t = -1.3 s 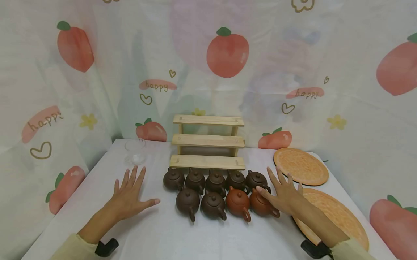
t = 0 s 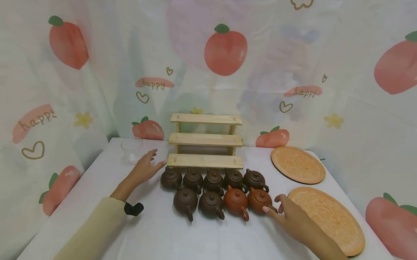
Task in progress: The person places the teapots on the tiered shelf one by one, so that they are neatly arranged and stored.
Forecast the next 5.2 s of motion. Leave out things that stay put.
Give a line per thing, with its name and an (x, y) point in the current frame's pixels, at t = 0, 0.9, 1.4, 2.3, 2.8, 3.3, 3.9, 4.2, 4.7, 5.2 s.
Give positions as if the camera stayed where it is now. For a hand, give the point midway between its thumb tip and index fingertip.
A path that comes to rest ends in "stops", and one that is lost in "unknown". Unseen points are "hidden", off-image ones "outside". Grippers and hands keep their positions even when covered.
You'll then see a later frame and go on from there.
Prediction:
reddish clay teapot: (259, 201) (260, 201) (260, 201) (257, 169) (251, 142) (242, 121) (233, 114) stops
left hand: (170, 155) (180, 158) stops
right hand: (276, 205) (276, 213) (277, 213) (273, 182) (265, 153) (255, 130) (245, 122) (245, 121) (254, 131) (267, 173)

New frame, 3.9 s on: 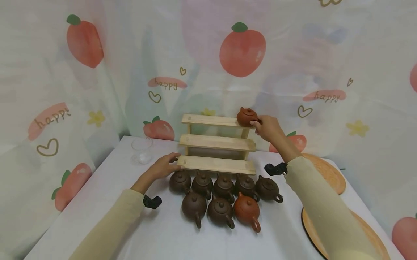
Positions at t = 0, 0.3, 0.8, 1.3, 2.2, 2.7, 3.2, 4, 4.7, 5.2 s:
dark brown clay teapot: (267, 188) (267, 188) (267, 188) (267, 188) (267, 188) (267, 188) (267, 188) (267, 177) (245, 149) (232, 129)
right hand: (260, 126) (260, 125) (269, 135) (281, 181) (282, 199) (282, 199) (282, 198) (283, 189) (260, 161) (247, 140)

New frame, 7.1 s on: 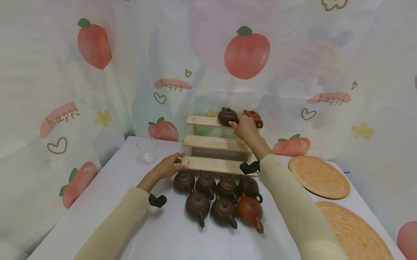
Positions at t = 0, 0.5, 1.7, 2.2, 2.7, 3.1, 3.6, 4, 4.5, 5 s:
dark brown clay teapot: (248, 186) (248, 186) (248, 186) (248, 186) (248, 186) (249, 186) (247, 179) (243, 170) (232, 157) (221, 144)
right hand: (239, 125) (247, 136) (264, 196) (263, 198) (264, 198) (265, 197) (264, 191) (259, 182) (249, 169) (236, 155)

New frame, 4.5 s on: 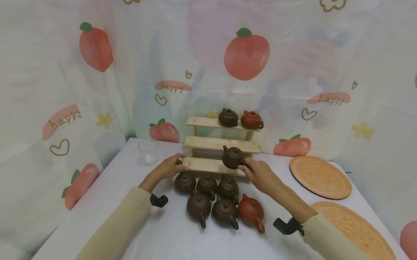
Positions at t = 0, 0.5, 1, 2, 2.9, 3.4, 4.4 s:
dark brown clay teapot: (233, 157) (221, 145) (213, 127) (205, 115) stops
right hand: (249, 170) (237, 156) (227, 138) (217, 120) (216, 124) (231, 146) (265, 231)

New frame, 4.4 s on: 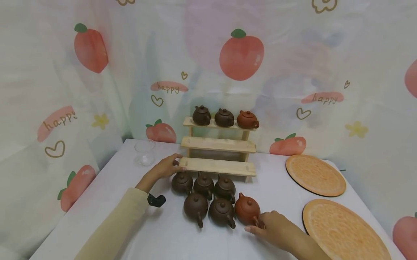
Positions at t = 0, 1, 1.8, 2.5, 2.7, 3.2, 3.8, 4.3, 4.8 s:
reddish clay teapot: (247, 209) (248, 208) (254, 191) (256, 159) (255, 151) (250, 141) stops
right hand: (261, 229) (262, 221) (270, 207) (271, 174) (271, 166) (265, 154) (263, 153) (262, 154) (265, 166)

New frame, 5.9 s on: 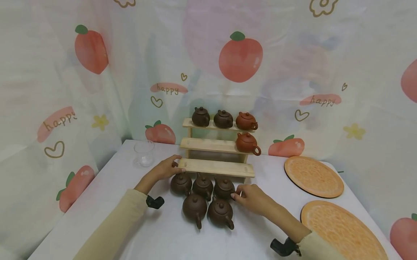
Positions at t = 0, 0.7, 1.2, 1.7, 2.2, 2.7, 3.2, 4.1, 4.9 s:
dark brown clay teapot: (224, 188) (225, 189) (228, 190) (228, 188) (228, 175) (228, 157) (226, 146) (223, 140) (223, 140)
right hand: (241, 198) (241, 199) (244, 201) (245, 198) (245, 187) (244, 169) (241, 157) (236, 150) (236, 148)

